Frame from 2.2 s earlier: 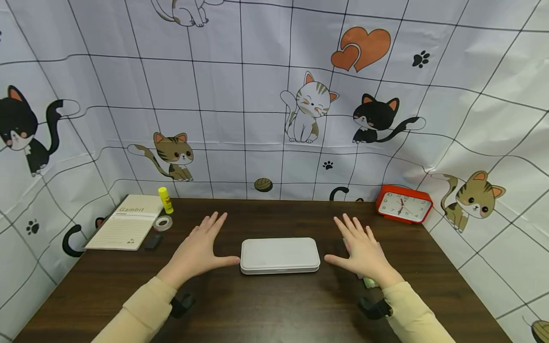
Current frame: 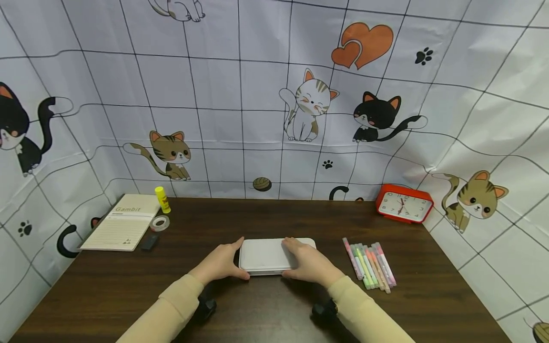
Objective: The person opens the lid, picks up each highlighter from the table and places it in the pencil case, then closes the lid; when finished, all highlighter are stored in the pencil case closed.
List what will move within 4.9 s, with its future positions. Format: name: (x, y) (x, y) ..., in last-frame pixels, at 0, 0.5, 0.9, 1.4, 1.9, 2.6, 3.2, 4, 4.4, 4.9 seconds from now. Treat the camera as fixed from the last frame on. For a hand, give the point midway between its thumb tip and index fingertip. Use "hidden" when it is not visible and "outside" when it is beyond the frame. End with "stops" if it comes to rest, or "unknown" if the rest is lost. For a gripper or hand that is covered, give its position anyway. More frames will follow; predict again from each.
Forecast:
right hand: (279, 256) (276, 258) (276, 259) (278, 262) (278, 263) (281, 266) (282, 267) (280, 264) (282, 262) (283, 258)

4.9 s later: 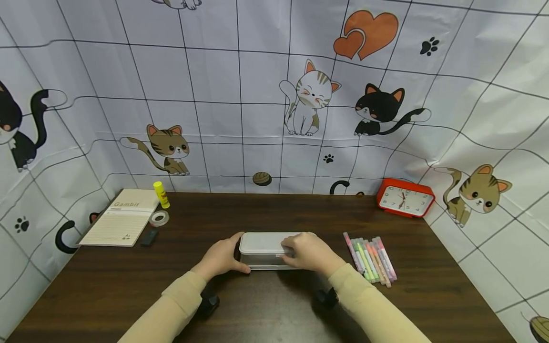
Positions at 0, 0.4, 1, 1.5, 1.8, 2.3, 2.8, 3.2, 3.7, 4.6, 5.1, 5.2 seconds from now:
white pencil case lid: (278, 243) (277, 240) (278, 237) (278, 234) (278, 231) (279, 226) (279, 221) stops
right hand: (283, 254) (280, 247) (289, 239) (302, 233) (305, 230) (308, 220) (306, 210) (303, 205) (302, 203) (304, 204) (320, 209) (325, 211)

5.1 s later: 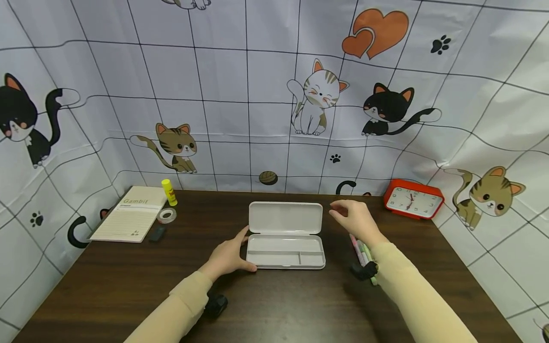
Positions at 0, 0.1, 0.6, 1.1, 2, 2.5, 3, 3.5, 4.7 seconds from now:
pink highlighter: (392, 258) (392, 258) (392, 258) (392, 258) (398, 260) (401, 254) (391, 244) (369, 239) (304, 243)
right hand: (326, 209) (331, 211) (360, 230) (388, 250) (395, 260) (399, 256) (389, 247) (366, 241) (301, 240)

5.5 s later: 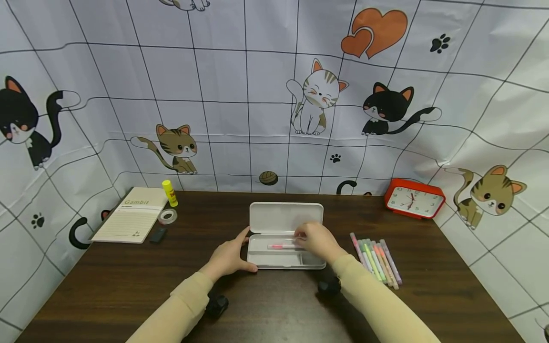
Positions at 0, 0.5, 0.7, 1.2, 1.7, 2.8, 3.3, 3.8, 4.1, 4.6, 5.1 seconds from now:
lavender highlighter: (392, 262) (392, 262) (392, 262) (392, 262) hidden (394, 262) (397, 261) (400, 258) (396, 252) (377, 247) (354, 242)
right hand: (294, 239) (303, 236) (308, 235) (328, 235) (356, 243) (388, 257) (391, 257) (394, 256) (389, 252) (370, 247) (349, 241)

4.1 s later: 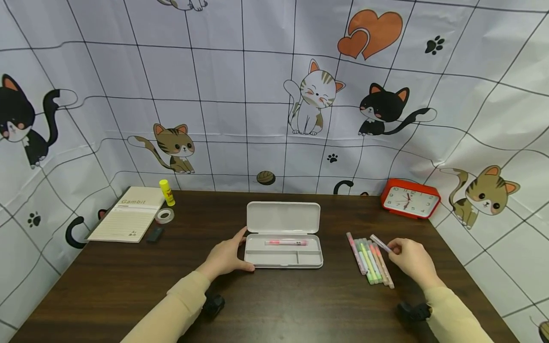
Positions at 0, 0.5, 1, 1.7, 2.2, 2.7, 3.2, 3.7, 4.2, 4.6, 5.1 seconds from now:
lavender highlighter: (391, 252) (373, 246) (350, 241) (316, 242) (297, 245) stops
right hand: (385, 252) (366, 246) (345, 241) (312, 242) (293, 244) (290, 243) (300, 241) (316, 241) (334, 243) (350, 246) (367, 251)

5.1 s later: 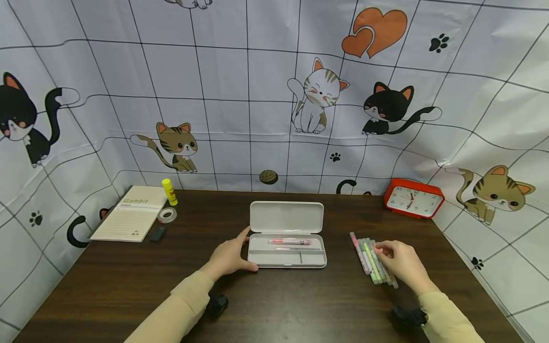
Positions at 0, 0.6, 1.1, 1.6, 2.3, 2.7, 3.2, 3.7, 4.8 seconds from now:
orange highlighter: (388, 267) (388, 267) (391, 265) (398, 265) (385, 254) (361, 245) (336, 241) (316, 242) (297, 242)
right hand: (371, 251) (380, 257) (385, 258) (389, 260) (373, 250) (353, 244) (327, 241) (311, 243) (298, 241)

